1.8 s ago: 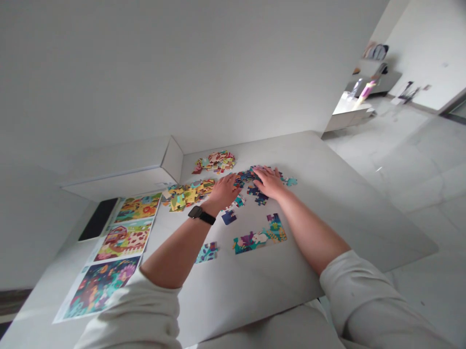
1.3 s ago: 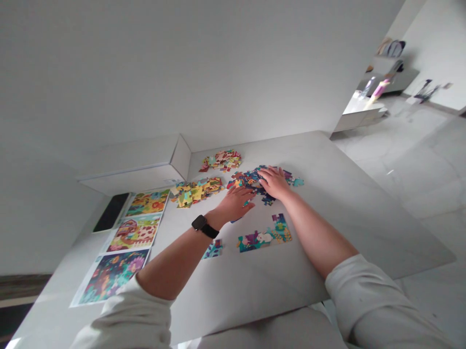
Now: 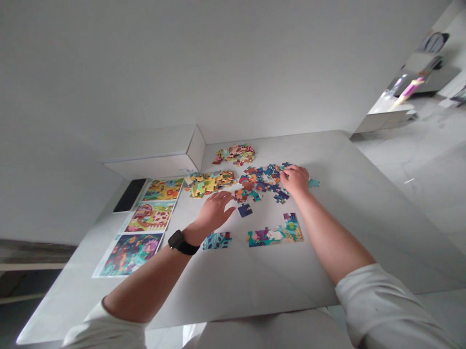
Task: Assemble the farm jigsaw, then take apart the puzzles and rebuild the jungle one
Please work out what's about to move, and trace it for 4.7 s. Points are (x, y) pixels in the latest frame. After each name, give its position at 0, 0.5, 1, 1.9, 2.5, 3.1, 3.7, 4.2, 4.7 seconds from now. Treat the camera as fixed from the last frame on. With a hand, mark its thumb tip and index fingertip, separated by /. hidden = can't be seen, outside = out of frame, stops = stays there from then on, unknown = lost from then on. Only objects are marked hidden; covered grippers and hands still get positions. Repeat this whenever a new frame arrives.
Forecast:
orange and teal puzzle piece: hidden hidden hidden hidden hidden hidden (266, 172) (247, 200) (239, 228)
left hand: (233, 207)/(235, 199) (246, 205)/(251, 198) (255, 186)/(254, 177) (254, 184)/(253, 177) (257, 181)/(256, 177) (259, 182)/(257, 176) (260, 173)/(259, 171) (244, 194)/(239, 199) (234, 221)/(235, 224)
right hand: (282, 172)/(280, 174) (287, 177)/(278, 178) (280, 178)/(271, 177) (271, 181)/(268, 179) (270, 182)/(267, 180) (268, 182)/(267, 181) (271, 172)/(270, 174) (256, 205)/(248, 190) (246, 237)/(241, 234)

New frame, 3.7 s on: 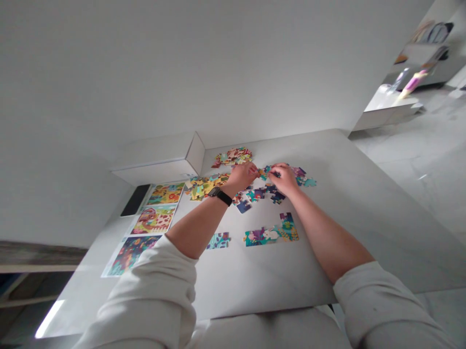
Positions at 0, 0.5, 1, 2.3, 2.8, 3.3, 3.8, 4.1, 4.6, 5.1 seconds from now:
orange and teal puzzle piece: (262, 174) (240, 203) (233, 232) (242, 240) (244, 240) (244, 241) (245, 241) (243, 241) (244, 240) (250, 240)
light blue leaf puzzle section: (218, 240) (218, 240) (218, 240) (222, 243) (224, 243) (225, 243) (225, 244) (225, 244) (223, 243) (229, 244)
left hand: (256, 175)/(256, 173) (238, 196)/(234, 201) (230, 222)/(231, 226) (219, 237)/(220, 229) (222, 237)/(223, 229) (223, 238)/(223, 230) (223, 237)/(224, 230) (223, 237)/(224, 230) (224, 241)/(227, 233) (232, 248)/(235, 239)
right hand: (267, 173)/(267, 176) (250, 206)/(242, 191) (242, 237)/(237, 235) (243, 244)/(240, 238) (246, 244)/(242, 240) (245, 244)/(242, 240) (244, 244)/(242, 241) (245, 240)/(243, 237) (286, 232)/(280, 227) (293, 236)/(286, 230)

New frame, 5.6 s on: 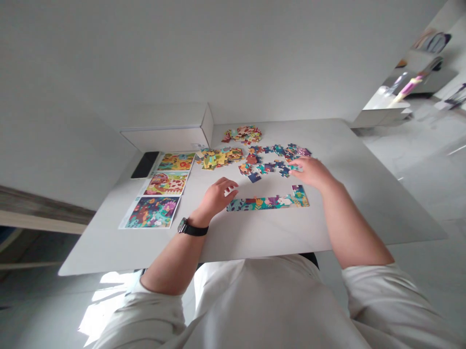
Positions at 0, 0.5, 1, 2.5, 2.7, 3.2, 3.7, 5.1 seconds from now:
left hand: (235, 191)/(237, 189) (248, 190)/(251, 182) (258, 186)/(260, 173) (255, 168)/(256, 156) (246, 183)/(247, 173) (249, 203)/(251, 200) (248, 204)/(245, 206) (247, 195)/(250, 195)
right hand: (289, 172)/(286, 167) (279, 183)/(277, 178) (271, 183)/(272, 175) (306, 168)/(306, 164) (306, 168)/(305, 162) (296, 189)/(295, 186) (290, 194)/(289, 191) (305, 146)/(310, 146)

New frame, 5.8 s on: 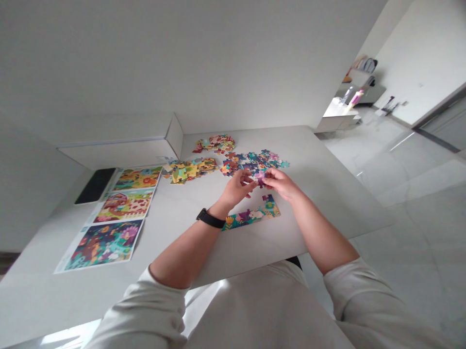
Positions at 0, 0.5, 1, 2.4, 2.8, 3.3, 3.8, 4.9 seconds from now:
purple and pink puzzle piece: (261, 180) (260, 184) (266, 188) (265, 190) (265, 191) (264, 195) stops
left hand: (258, 183)/(251, 177) (255, 185)/(250, 180) (265, 213)/(268, 207) (268, 214)/(269, 204) (268, 215)/(269, 205) (268, 222)/(269, 211) (235, 215)/(237, 205) (214, 202)/(212, 196)
right hand: (260, 180)/(264, 178) (261, 182)/(263, 180) (267, 186)/(270, 184) (267, 191)/(266, 187) (267, 192)/(265, 189) (267, 197)/(265, 195) (267, 197)/(265, 194) (267, 185)/(266, 184)

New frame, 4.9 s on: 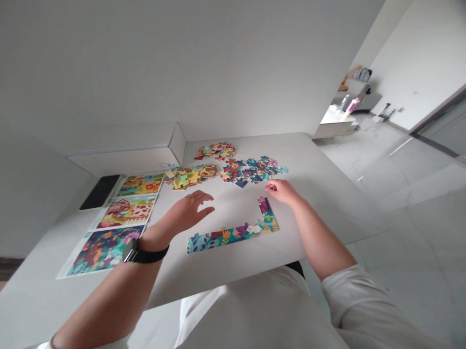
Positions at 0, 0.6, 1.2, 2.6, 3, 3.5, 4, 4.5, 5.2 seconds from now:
right hand: (267, 191)/(265, 190) (269, 185)/(265, 184) (245, 176)/(242, 173) (261, 175)/(260, 169) (262, 181)/(262, 174) (269, 173)/(268, 165) (267, 170)/(264, 168) (274, 163)/(273, 159) (271, 162)/(271, 160)

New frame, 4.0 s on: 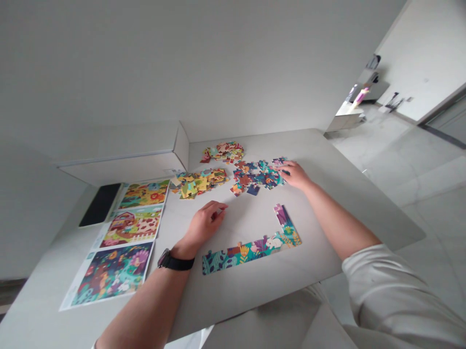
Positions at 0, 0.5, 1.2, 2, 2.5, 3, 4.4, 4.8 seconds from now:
pink flower puzzle piece: (281, 163) (281, 163) (282, 159) (321, 223) (292, 202) (285, 205) (279, 200) (278, 205)
left hand: (222, 213)/(227, 209) (223, 212)/(227, 210) (222, 213)/(226, 206) (260, 189)/(256, 181) (269, 195)/(264, 188) (266, 197)/(266, 188) (283, 232)/(281, 207) (284, 243)/(283, 209)
right hand: (280, 172)/(275, 169) (287, 163)/(285, 159) (284, 162)/(283, 160) (283, 185)/(284, 185) (276, 191)/(276, 188) (277, 196)/(278, 193) (280, 199)/(275, 197) (278, 205)/(276, 202)

